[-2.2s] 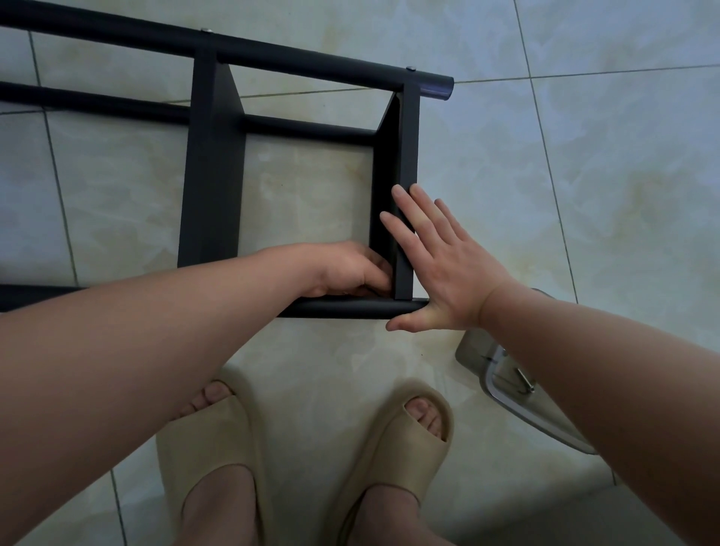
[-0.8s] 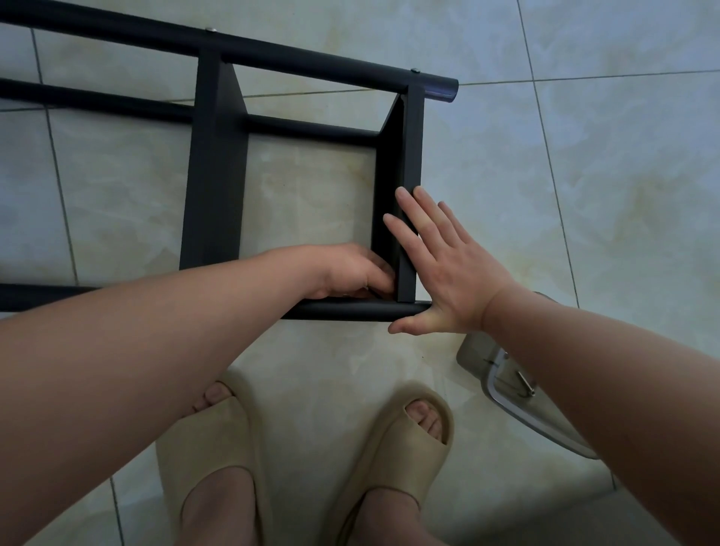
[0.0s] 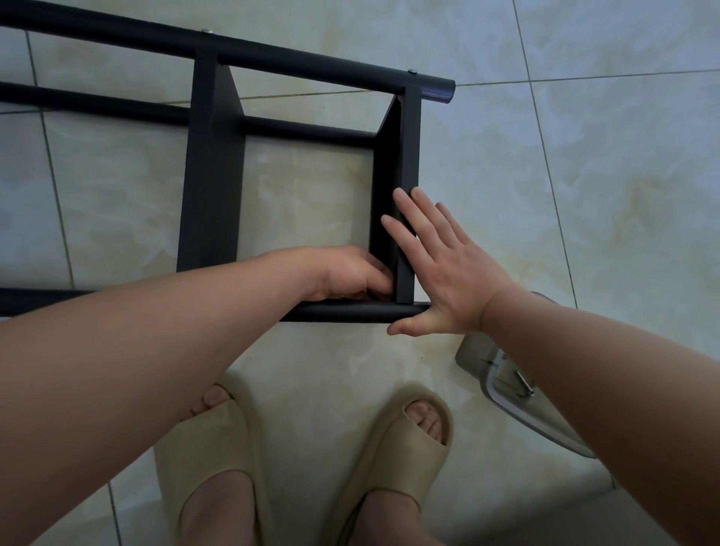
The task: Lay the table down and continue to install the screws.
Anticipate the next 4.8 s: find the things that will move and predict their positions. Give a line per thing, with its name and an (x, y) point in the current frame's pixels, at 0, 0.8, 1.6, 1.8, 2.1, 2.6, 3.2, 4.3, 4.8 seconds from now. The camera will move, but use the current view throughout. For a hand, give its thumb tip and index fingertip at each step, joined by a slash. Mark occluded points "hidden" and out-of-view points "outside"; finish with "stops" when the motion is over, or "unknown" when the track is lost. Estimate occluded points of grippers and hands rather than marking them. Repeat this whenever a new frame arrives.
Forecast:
black metal table frame with shelves: (212, 175) (211, 175) (212, 174) (211, 174) (211, 175) (213, 174) (219, 167) (202, 250) (185, 187)
left hand: (389, 297)/(394, 301) (388, 294)/(398, 295) (386, 296)/(394, 295) (389, 295)/(397, 294) (384, 297)/(397, 295) (383, 295)/(397, 293) (354, 285)/(324, 302) (290, 221)/(255, 216) (239, 50)/(199, 51)
right hand: (382, 321)/(392, 213) (382, 321)/(392, 213) (381, 321)/(391, 213) (382, 320)/(392, 212) (382, 320)/(392, 212) (382, 320)/(391, 214) (385, 334)/(384, 215) (433, 272)/(436, 161) (341, 159)/(383, 49)

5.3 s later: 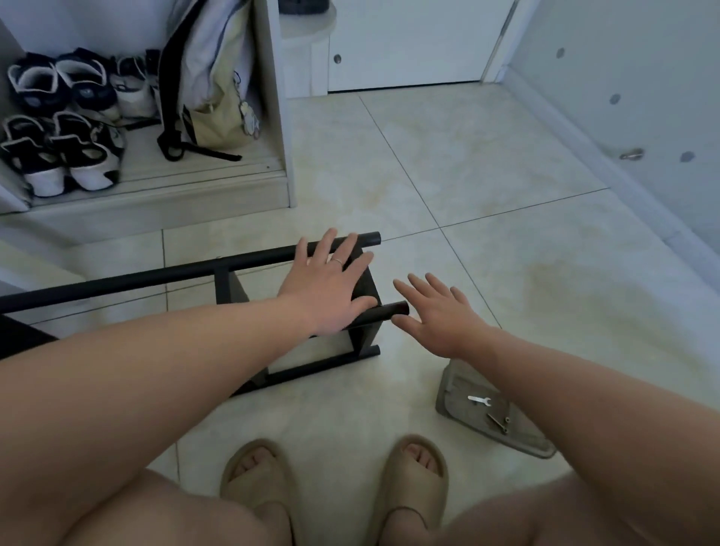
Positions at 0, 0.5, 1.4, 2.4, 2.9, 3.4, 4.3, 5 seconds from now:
black metal table frame with shelves: (234, 302) (222, 313) (222, 313) (227, 296) (226, 304) (223, 304) (228, 316) (230, 318)
small metal screw: (496, 423) (496, 423) hidden (422, 321) (386, 322) (381, 322) (381, 338) (384, 336)
left hand: (376, 293)/(370, 247) (479, 387)/(489, 354) (452, 415)/(446, 407) (345, 298)/(341, 305) (362, 299)/(350, 314) (369, 297)/(362, 319) (376, 311)/(368, 331) (375, 308)/(370, 328)
right hand: (394, 312)/(397, 277) (507, 380)/(500, 364) (500, 418)/(492, 411) (430, 338)/(424, 332) (395, 331)/(396, 328) (386, 333)/(387, 334) (386, 341)/(387, 344) (388, 340)/(390, 342)

